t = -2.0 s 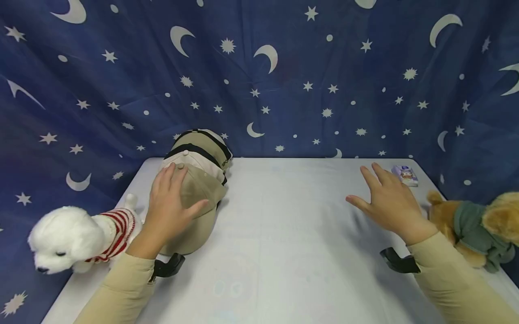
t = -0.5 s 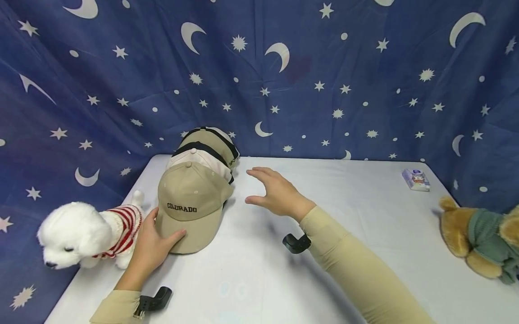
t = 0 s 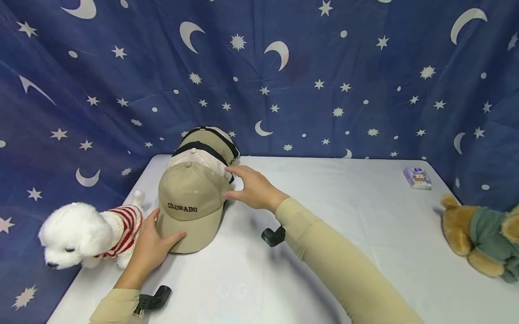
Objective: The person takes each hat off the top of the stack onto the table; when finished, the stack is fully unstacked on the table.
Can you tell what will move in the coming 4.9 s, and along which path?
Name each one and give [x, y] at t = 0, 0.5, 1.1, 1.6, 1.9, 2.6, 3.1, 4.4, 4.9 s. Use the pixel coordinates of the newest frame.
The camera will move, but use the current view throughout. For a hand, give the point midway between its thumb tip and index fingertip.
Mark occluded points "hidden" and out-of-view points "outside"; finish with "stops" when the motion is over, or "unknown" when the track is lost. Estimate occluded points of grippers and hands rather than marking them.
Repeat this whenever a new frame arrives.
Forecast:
khaki COLORADO cap: [191, 203] [192, 203] [191, 203] [189, 205] [187, 203] [211, 195] [245, 187] [331, 168] [350, 164]
left hand: [169, 220] [170, 220] [171, 221] [170, 221] [169, 219] [186, 216] [214, 211] [301, 187] [322, 182]
right hand: [223, 181] [207, 178] [196, 184] [193, 189] [195, 186] [223, 171] [258, 161] [347, 144] [367, 139]

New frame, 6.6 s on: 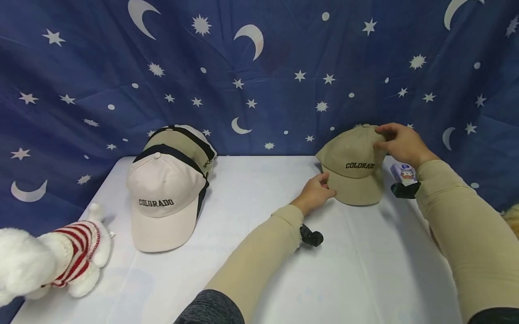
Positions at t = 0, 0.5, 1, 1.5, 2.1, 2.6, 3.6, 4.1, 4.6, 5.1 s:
left hand: [332, 183] [339, 186] [344, 188] [331, 184] [280, 185] [216, 200] [135, 207] [137, 215] stops
right hand: [373, 137] [378, 137] [384, 135] [377, 141] [346, 165] [306, 168] [238, 180] [206, 180] [191, 182] [182, 184]

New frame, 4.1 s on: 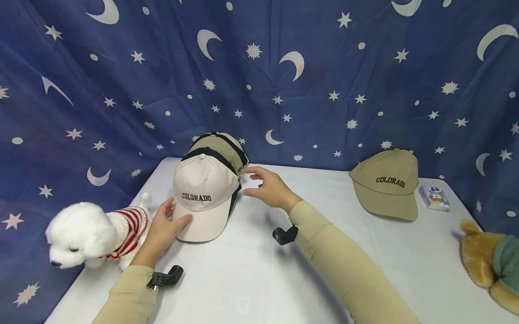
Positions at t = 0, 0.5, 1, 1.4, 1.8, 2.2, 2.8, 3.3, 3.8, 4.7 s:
pale pink COLORADO cap: [204, 196] [203, 196] [202, 197] [202, 198] [200, 200] [203, 197] [218, 194] [243, 192] [270, 189] [314, 186]
left hand: [180, 207] [181, 208] [181, 208] [183, 206] [181, 206] [182, 203] [199, 197] [223, 196] [248, 195] [292, 193]
right hand: [243, 181] [230, 182] [223, 183] [217, 188] [217, 188] [220, 185] [238, 181] [263, 178] [290, 174] [335, 170]

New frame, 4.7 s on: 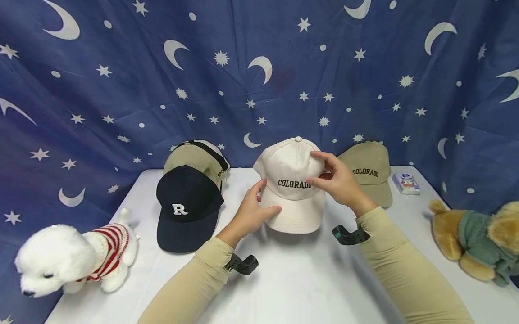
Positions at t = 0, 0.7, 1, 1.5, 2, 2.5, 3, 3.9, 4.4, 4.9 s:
pale pink COLORADO cap: [292, 184] [305, 179] [309, 177] [308, 173] [308, 173] [306, 172] [309, 172] [317, 172] [313, 173] [311, 174]
left hand: [271, 192] [285, 188] [288, 187] [290, 184] [290, 184] [289, 183] [292, 187] unknown
right hand: [308, 167] [322, 163] [325, 160] [325, 156] [324, 157] [323, 157] [324, 157] [334, 157] [328, 159] [326, 161]

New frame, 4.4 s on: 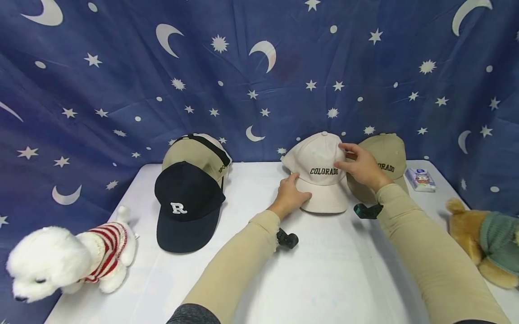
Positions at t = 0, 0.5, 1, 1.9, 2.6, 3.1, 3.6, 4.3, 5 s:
pale pink COLORADO cap: [319, 171] [316, 172] [318, 171] [310, 188] stops
left hand: [303, 183] [301, 183] [302, 182] [273, 183] [209, 198] [172, 210] [163, 221] stops
right hand: [336, 154] [334, 156] [341, 155] [339, 165] [301, 181] [266, 190] [235, 198] [206, 195] [198, 193]

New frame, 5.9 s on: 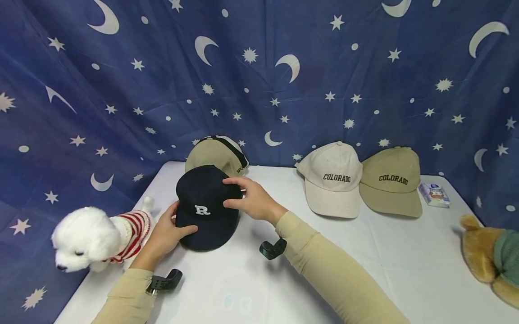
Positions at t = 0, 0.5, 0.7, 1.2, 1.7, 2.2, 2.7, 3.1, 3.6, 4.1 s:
navy cap with white R: [207, 207] [219, 210] [230, 209] [262, 207] [289, 208] [320, 217] [355, 225] [380, 232] [403, 237] [417, 241]
left hand: [188, 213] [199, 214] [207, 213] [233, 215] [259, 221] [289, 231] [322, 242] [345, 247] [367, 251] [383, 255]
right hand: [223, 192] [235, 189] [245, 186] [279, 181] [307, 180] [339, 190] [373, 195] [402, 202] [427, 208] [442, 211]

